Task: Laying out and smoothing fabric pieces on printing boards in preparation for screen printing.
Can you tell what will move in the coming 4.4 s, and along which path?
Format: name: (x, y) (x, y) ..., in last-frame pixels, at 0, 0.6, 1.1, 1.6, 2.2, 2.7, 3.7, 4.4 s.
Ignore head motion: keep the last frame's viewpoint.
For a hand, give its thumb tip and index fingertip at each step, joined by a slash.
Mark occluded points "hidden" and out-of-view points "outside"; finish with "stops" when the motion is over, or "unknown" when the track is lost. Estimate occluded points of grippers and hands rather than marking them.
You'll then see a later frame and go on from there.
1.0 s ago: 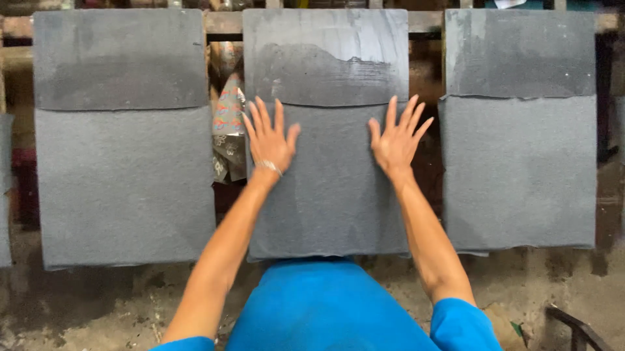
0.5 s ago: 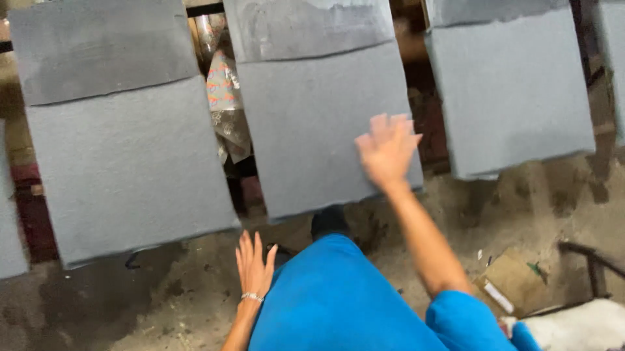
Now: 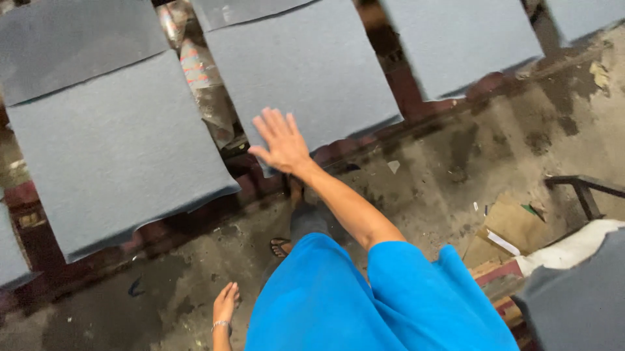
grey fabric piece: (119, 154) (119, 154) (119, 154) (119, 154) (148, 153) (133, 149) (139, 156) (141, 151)
left hand: (236, 283)/(232, 284) (243, 329)/(247, 328) (203, 322)/(208, 318) (42, 239)/(34, 232) (25, 125)/(27, 124) (24, 185)/(44, 190) (61, 235)/(72, 241) (4, 115)/(2, 118)
right hand: (251, 150)/(255, 117) (174, 178)/(187, 142) (44, 240)/(44, 195) (107, 100)/(125, 68) (176, 71)/(192, 60) (206, 128)/(215, 127) (230, 151)/(230, 167) (185, 44)/(190, 50)

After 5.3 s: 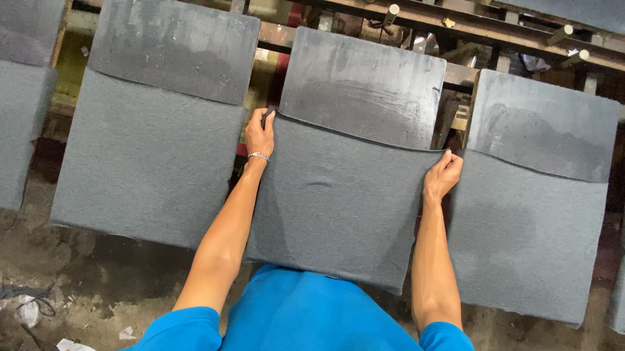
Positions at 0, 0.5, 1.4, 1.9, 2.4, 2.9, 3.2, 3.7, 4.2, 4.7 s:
grey fabric piece: (148, 161) (148, 161) (148, 161) (148, 161) (148, 161) (148, 161) (148, 161) (158, 170) (171, 173) (145, 166)
left hand: (273, 112)/(269, 113) (274, 112)/(269, 110) (335, 168)/(324, 141) (308, 213)/(299, 186) (200, 298)/(198, 282) (108, 347)/(117, 341) (132, 310)/(137, 303) (70, 173)/(82, 170) (92, 103)/(95, 104) (57, 74)/(63, 71)
right hand: (451, 151)/(447, 157) (442, 148)/(438, 154) (353, 195)/(370, 172) (363, 224)/(392, 208) (257, 248)/(286, 228) (61, 231)/(84, 194) (134, 230)/(163, 203) (224, 204)/(240, 195) (254, 151)/(252, 165) (255, 127)/(257, 132)

